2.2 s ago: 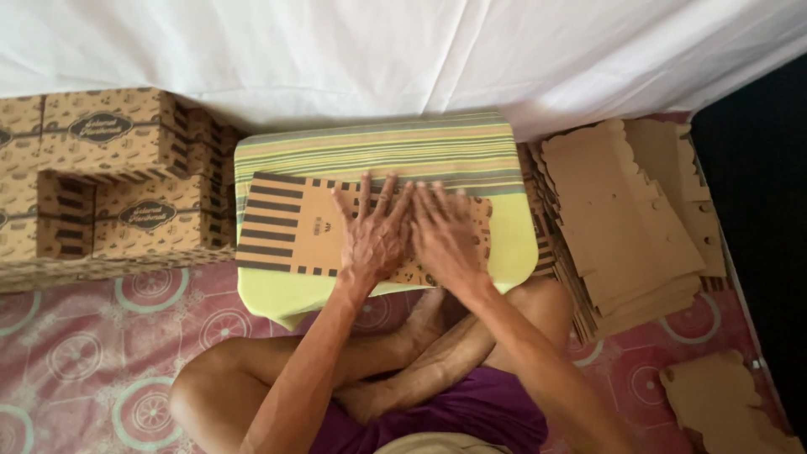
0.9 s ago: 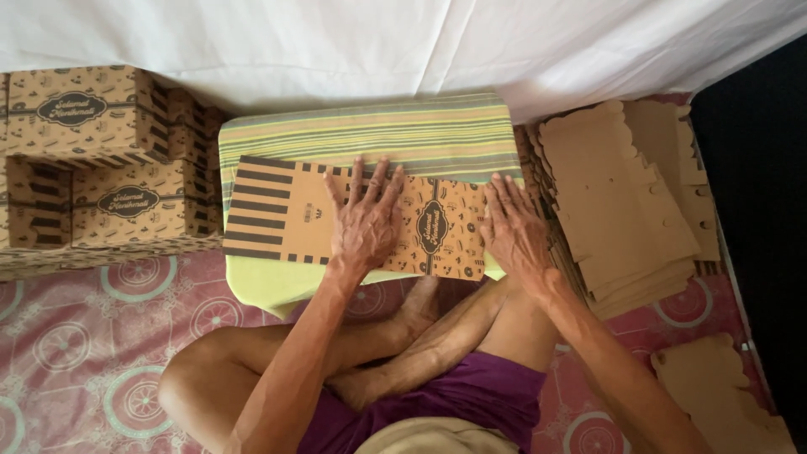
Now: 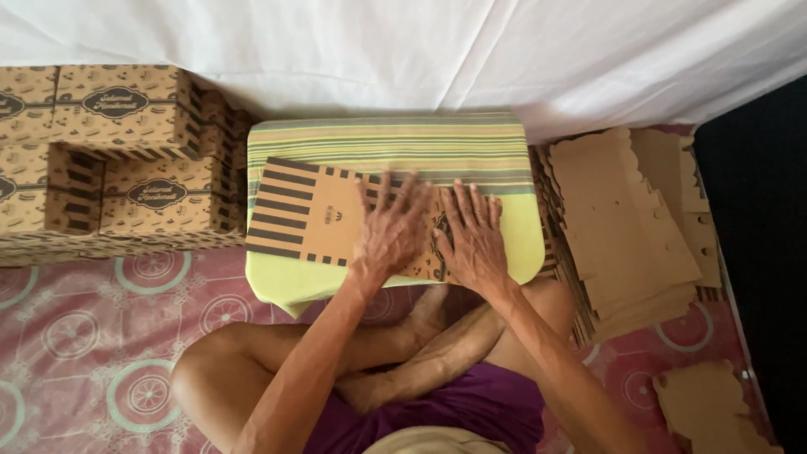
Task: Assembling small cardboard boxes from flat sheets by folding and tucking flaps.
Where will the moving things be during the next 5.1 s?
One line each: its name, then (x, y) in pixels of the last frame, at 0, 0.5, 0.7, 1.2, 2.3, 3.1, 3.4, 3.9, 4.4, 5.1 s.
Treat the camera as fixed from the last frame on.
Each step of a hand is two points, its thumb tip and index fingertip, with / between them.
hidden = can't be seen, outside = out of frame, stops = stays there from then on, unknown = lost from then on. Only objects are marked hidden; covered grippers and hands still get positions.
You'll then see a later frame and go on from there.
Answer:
left hand: (419, 219)/(434, 187) (394, 217)/(399, 180) (347, 206)/(356, 169) (277, 187)/(267, 158) (408, 218)/(404, 187) (348, 216)/(340, 182) (378, 262)/(372, 221) (323, 268)/(320, 239) (350, 235)/(346, 204) (364, 194)/(362, 162)
right hand: (435, 231)/(442, 190) (436, 237)/(442, 194) (427, 245)/(445, 195) (422, 247)/(442, 196) (437, 238)/(448, 196) (395, 224)/(382, 189) (384, 214)/(367, 180) (366, 226)/(367, 181) (381, 221)/(373, 186) (406, 248)/(403, 211)

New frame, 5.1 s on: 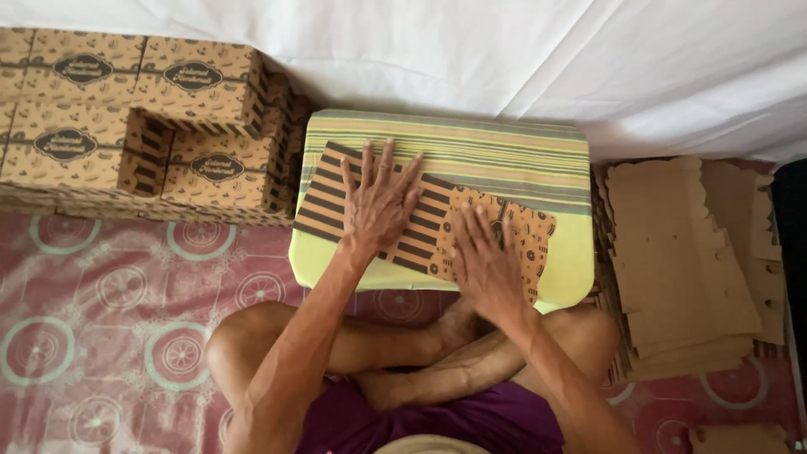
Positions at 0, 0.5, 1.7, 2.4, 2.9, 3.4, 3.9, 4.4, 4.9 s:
left hand: (418, 189)/(420, 156) (406, 238)/(404, 204) (423, 215)/(420, 173) (455, 189)/(441, 145) (442, 225)/(427, 182) (437, 269)/(438, 230) (448, 197)/(452, 165) stops
right hand: (453, 249)/(455, 211) (457, 217)/(463, 183) (453, 224)/(455, 192) (448, 268)/(449, 230) (458, 234)/(460, 198) (455, 215)/(461, 179) (468, 283)/(474, 244) (507, 241)/(520, 206) (495, 254)/(518, 218)

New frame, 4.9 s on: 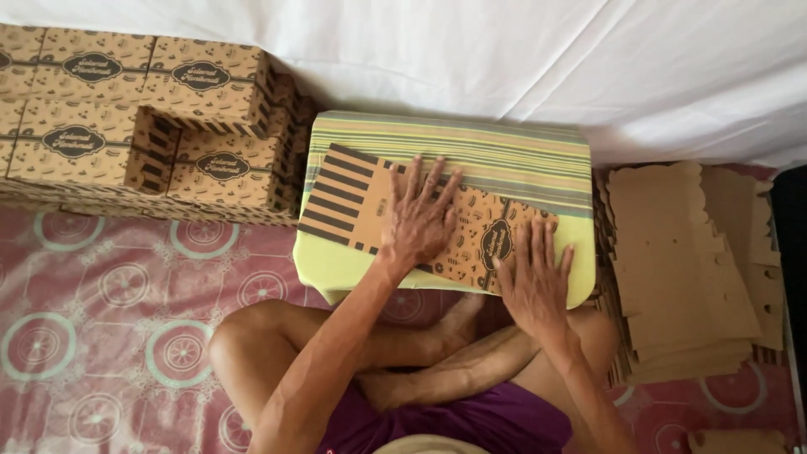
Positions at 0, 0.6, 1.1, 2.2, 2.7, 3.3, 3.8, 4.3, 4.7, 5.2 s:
printed flat cardboard box blank: (425, 223) (425, 223) (421, 221) (418, 218) (408, 205) (403, 200) (407, 200) (400, 201) (406, 200) (408, 200)
left hand: (452, 206)/(457, 172) (393, 208)/(402, 169) (388, 211)/(386, 172) (330, 181)/(317, 148) (343, 205)/(331, 166) (421, 205)/(405, 171) (422, 206)/(406, 170) (422, 206)/(406, 170) (413, 215)/(408, 175) (396, 214)/(406, 176)
right hand: (497, 259)/(521, 223) (482, 227)/(500, 185) (483, 228)/(495, 186) (482, 207)/(488, 193) (466, 173)/(480, 173) (440, 207)/(430, 184) (510, 221)/(493, 188) (531, 240)/(518, 206) (400, 270)/(413, 232) (431, 279)/(433, 243)

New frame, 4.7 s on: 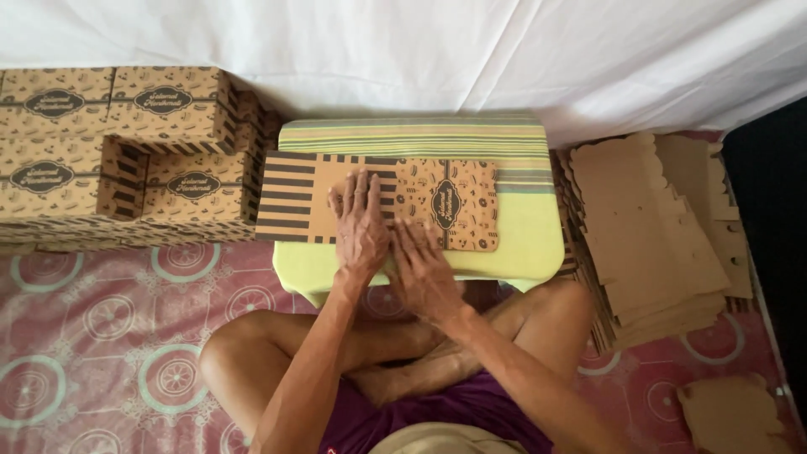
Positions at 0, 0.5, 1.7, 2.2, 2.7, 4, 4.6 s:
left hand: (387, 216)/(378, 178) (371, 216)/(376, 179) (394, 203)/(378, 174) (398, 210)/(388, 175) (414, 197)/(413, 163) (375, 184)/(368, 147) (406, 202)/(404, 166)
right hand: (381, 268)/(389, 232) (411, 274)/(408, 238) (441, 219)/(445, 188) (418, 205)/(429, 166) (425, 201)/(426, 163) (426, 206)/(430, 168) (433, 208)/(435, 169)

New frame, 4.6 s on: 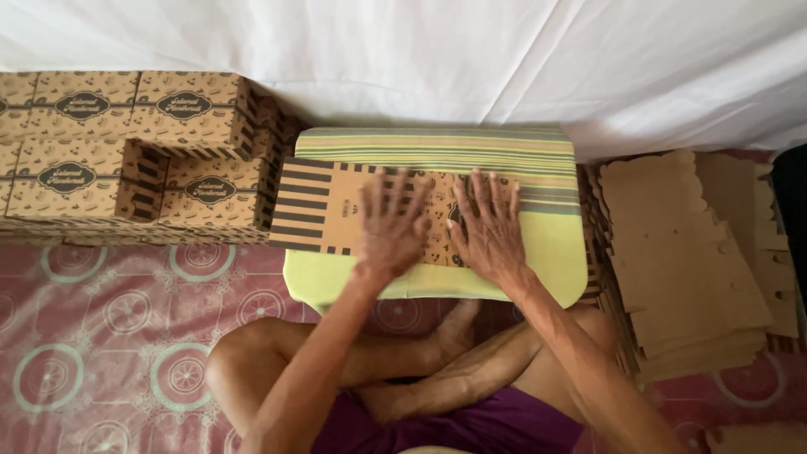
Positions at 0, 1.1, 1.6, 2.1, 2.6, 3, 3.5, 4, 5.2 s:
printed flat cardboard box blank: (396, 216) (392, 210) (398, 214) (394, 205) (399, 207) (398, 206) (404, 210) (410, 196) (414, 221)
left hand: (425, 213)/(426, 176) (439, 208)/(437, 173) (413, 270)/(417, 231) (390, 191)/(366, 156) (399, 228)/(401, 194) (325, 228)/(302, 198) (285, 219)/(268, 201) (290, 189)/(279, 172) (372, 292)/(359, 252)
right hand: (453, 221)/(457, 181) (453, 237)/(458, 200) (460, 212)/(474, 175) (468, 226)/(479, 185) (481, 208)/(488, 172) (473, 192)/(480, 161) (489, 187)/(493, 171) (511, 150)/(504, 143) (424, 300)/(424, 269)

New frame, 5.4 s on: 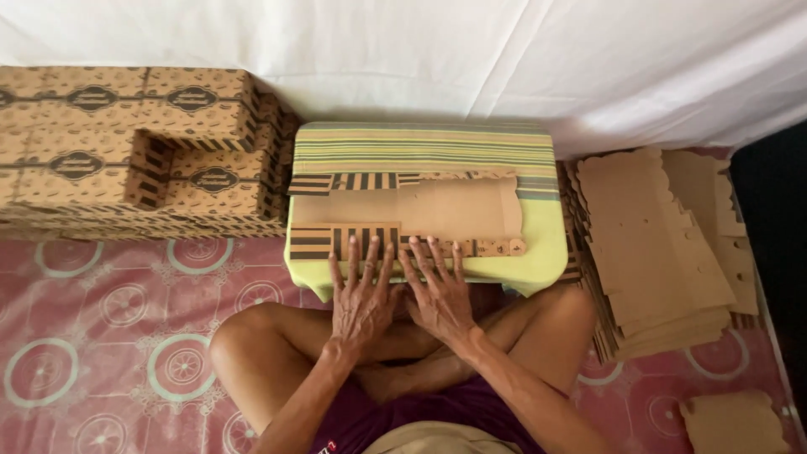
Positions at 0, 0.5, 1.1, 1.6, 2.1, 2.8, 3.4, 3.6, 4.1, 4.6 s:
left hand: (401, 283)/(391, 245) (355, 284)/(361, 248) (399, 292)/(388, 253) (400, 285)/(416, 253) (407, 281)/(428, 250) (396, 281)/(418, 247) (392, 288)/(405, 252) (397, 285)/(405, 246) (399, 276)/(403, 234) (389, 285)/(402, 246)
right hand: (406, 289)/(401, 251) (451, 286)/(439, 257) (441, 289)/(439, 256) (439, 283)/(432, 253) (454, 274)/(431, 252) (464, 290)/(463, 252) (442, 286)/(444, 251) (435, 290)/(440, 248) (431, 288)/(435, 241) (430, 289)/(427, 240)

